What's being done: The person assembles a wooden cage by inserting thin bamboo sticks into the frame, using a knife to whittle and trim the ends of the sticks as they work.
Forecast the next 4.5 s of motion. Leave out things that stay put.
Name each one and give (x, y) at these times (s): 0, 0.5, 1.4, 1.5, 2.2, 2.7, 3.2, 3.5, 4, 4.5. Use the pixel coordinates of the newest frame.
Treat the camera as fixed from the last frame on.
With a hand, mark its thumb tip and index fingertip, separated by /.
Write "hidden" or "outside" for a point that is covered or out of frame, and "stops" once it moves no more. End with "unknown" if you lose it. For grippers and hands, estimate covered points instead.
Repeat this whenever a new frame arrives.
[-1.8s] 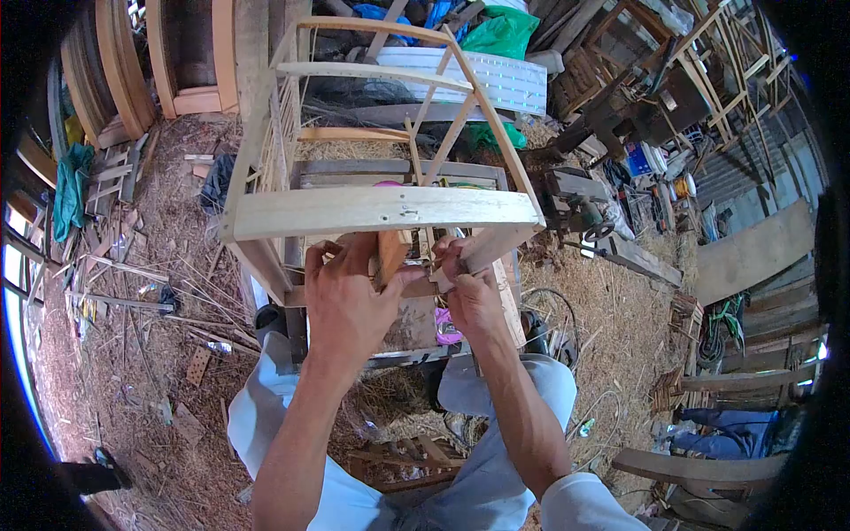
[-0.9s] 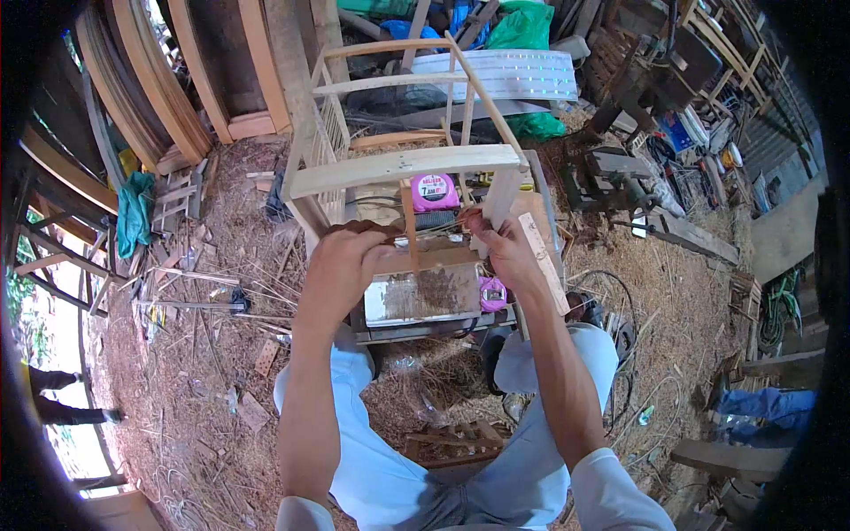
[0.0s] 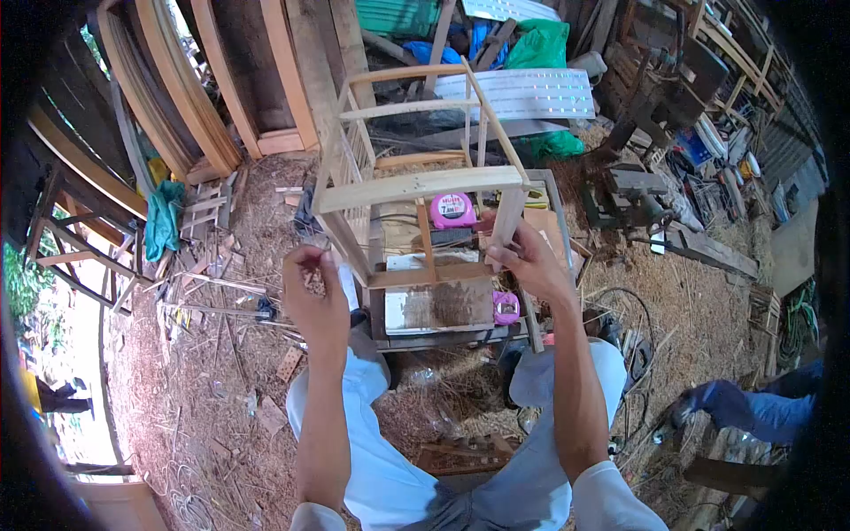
wooden cage frame: (422, 175) (423, 135) (417, 144) (424, 141) (442, 168) stops
left hand: (328, 254)/(315, 244) (327, 153)/(311, 159) (297, 172)/(288, 189) (302, 180)/(298, 185) (378, 252)/(362, 239) (388, 299)/(377, 272) (383, 359)/(382, 343) (365, 359)/(362, 356) (374, 346)/(373, 347) (364, 341)/(362, 345)
right hand: (490, 248)/(488, 217) (525, 144)/(511, 128) (524, 147)/(515, 126) (532, 152)/(522, 121) (524, 241)/(525, 200) (512, 262)/(529, 208) (461, 344)/(460, 337) (397, 410)/(388, 403) (391, 364)/(381, 349) (382, 347)/(386, 341)

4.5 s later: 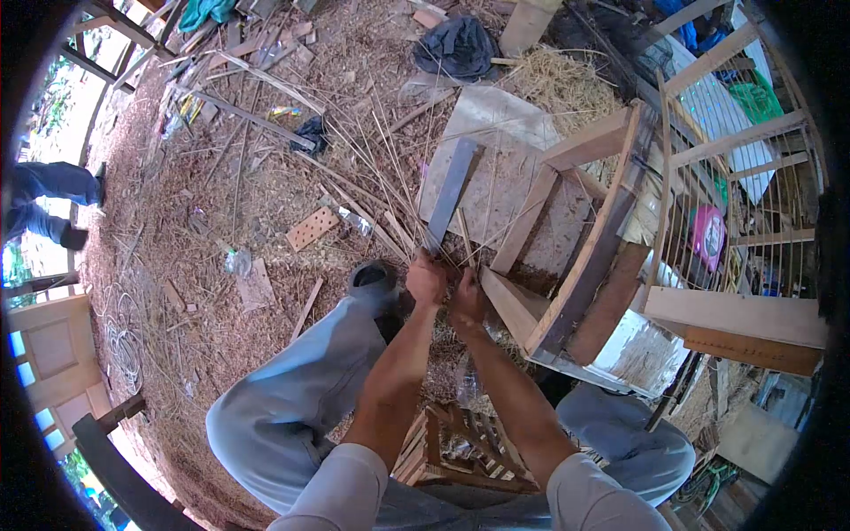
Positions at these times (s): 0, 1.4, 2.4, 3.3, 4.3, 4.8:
thin bamboo stick: (464, 239) outside hidden (610, 519) (614, 497) (642, 507)
whittling knife: (673, 337) (673, 337) (692, 311) (576, 403) (576, 406) (624, 426)
right hand: (456, 277)/(465, 271) (606, 512)/(606, 500) (694, 370)/(708, 359) (637, 442)/(648, 433) (638, 454)/(640, 455) (678, 491)/(679, 478)

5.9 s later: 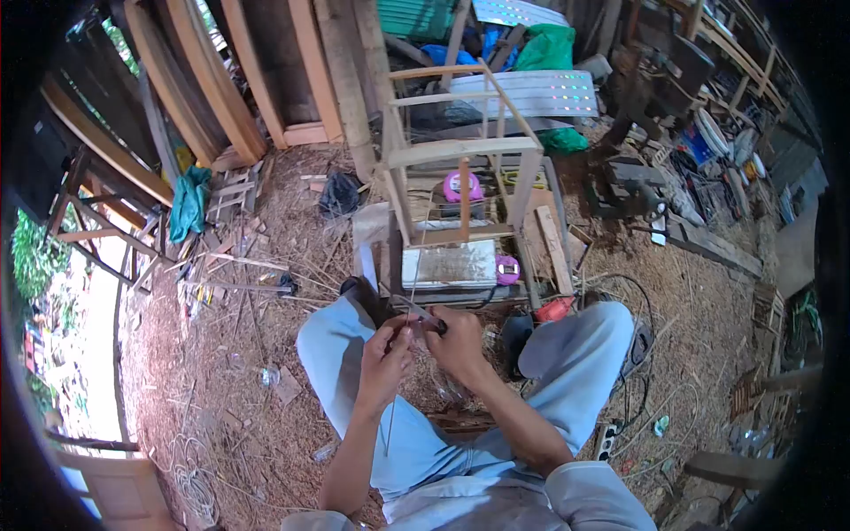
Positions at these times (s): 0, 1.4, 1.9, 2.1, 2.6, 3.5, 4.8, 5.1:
thin bamboo stick: (404, 339) (442, 343) (476, 339) (461, 343) (473, 347) (491, 350) (471, 352) (488, 342)
whittling knife: (425, 317) (525, 243) (497, 258) (449, 325) (456, 325) (520, 269) (456, 305) (496, 274)
left hand: (408, 328)/(415, 318) (442, 359)/(445, 343) (466, 369)/(465, 343) (462, 347)/(464, 331) (479, 341)/(478, 342) (497, 366)/(496, 332) (486, 325)/(485, 307) (493, 339)/(492, 316)
right hand: (426, 322)/(430, 312) (528, 251)/(529, 253) (514, 267)/(513, 264) (474, 312)/(473, 309) (478, 319)/(480, 306) (519, 263)/(520, 266) (477, 304)/(480, 292) (500, 271)/(506, 268)

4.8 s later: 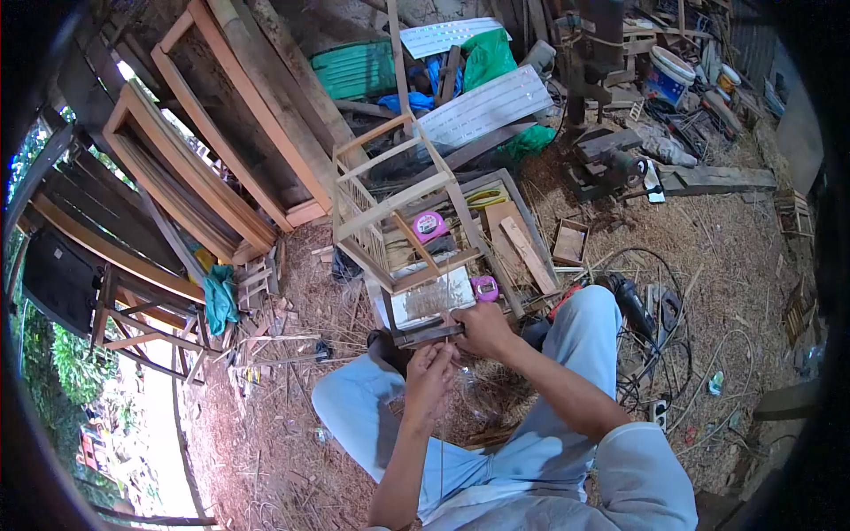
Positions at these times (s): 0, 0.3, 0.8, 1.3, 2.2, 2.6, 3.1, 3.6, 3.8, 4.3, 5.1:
thin bamboo stick: (445, 372) (455, 360) (451, 368) (454, 366) (450, 370) (455, 370) (479, 360) (452, 376) (453, 378) (447, 365) (483, 361)
whittling knife: (433, 335) (470, 296) (445, 344) (483, 278) (453, 340) (461, 338) (503, 278) (461, 336) (459, 327) (455, 342) (515, 238)
left hand: (450, 347)/(450, 330) (456, 357)/(455, 337) (462, 359)/(459, 338) (457, 376)/(455, 356) (457, 343)/(458, 323) (463, 337)/(463, 313) (482, 364)/(481, 341) (461, 339)/(463, 316) (461, 340)/(462, 319) (456, 345)/(461, 327) (476, 376)/(480, 350)
right hand: (452, 329)/(453, 318) (474, 293)/(479, 289) (454, 325)/(457, 322) (483, 275)/(486, 281) (457, 325)/(460, 319) (463, 323)/(466, 317) (501, 269)/(510, 274) (461, 315)/(469, 313) (465, 309)/(477, 310) (455, 326)/(460, 321) (514, 255)/(520, 256)

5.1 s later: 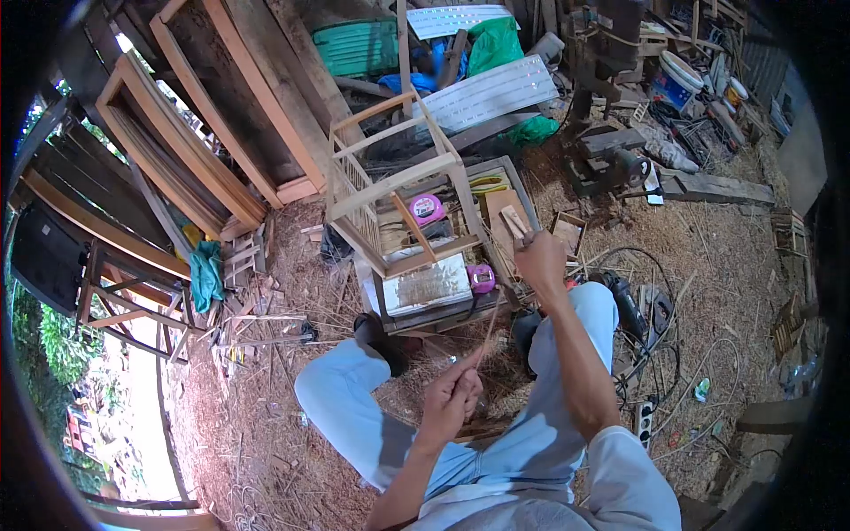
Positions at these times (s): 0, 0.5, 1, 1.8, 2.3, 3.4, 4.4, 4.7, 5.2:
thin bamboo stick: (481, 356) (451, 339) (472, 351) (447, 352) (459, 349) (432, 346) (444, 372) stops
whittling knife: (517, 228) (458, 318) (516, 232) (499, 248) (490, 264) (480, 272) (468, 294) (465, 300) (448, 337)
left hand: (473, 372)/(477, 344) (454, 330)/(464, 336) (464, 371)/(467, 375) (446, 370)/(449, 368) (448, 363)/(451, 363) (428, 357)/(434, 356) (453, 360)/(449, 333) (441, 347)/(444, 330) (458, 339)/(463, 322)
right hand: (515, 245)/(521, 247) (461, 305)/(466, 302) (517, 253)/(518, 251) (508, 253)/(512, 258) (489, 263)/(495, 269) (447, 301)/(444, 307) (464, 292)/(468, 294) (471, 297)/(474, 297) (455, 318)/(460, 310)

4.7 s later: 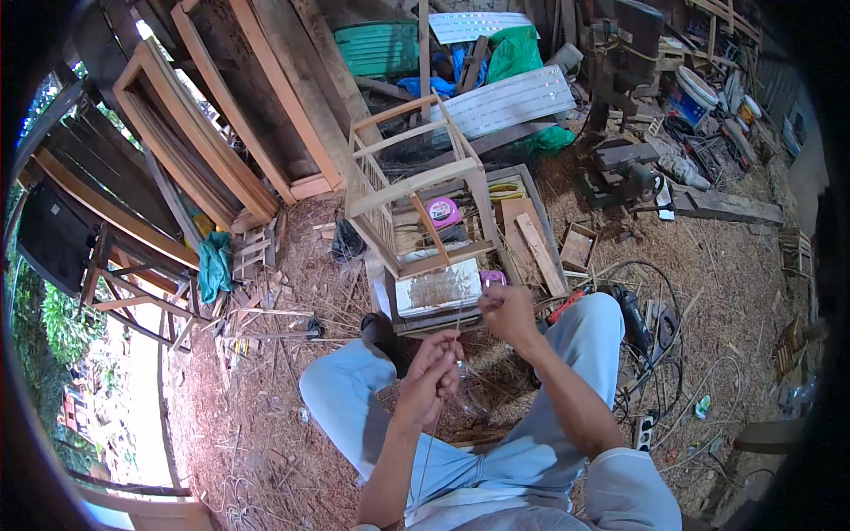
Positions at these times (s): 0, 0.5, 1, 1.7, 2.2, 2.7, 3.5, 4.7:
thin bamboo stick: (446, 378) (452, 378) (474, 371) (448, 374) (444, 377) (441, 377) (454, 367) (459, 371)
whittling knife: (478, 304) (459, 340) (529, 260) (506, 269) (451, 345) (449, 347) (501, 294) hidden
left hand: (453, 349)/(457, 333) (470, 342)/(476, 326) (477, 380)/(486, 357) (462, 365)/(463, 336) (458, 347)/(461, 325) (453, 350)/(455, 331) (456, 358)/(463, 340) (459, 364)/(467, 341)
right hand: (484, 302)/(487, 301) (467, 322)/(472, 314) (523, 259)/(531, 265) (510, 274)/(511, 277) (465, 323)/(471, 321) (459, 327)/(466, 329) (504, 287)/(508, 289) (509, 280)/(511, 280)

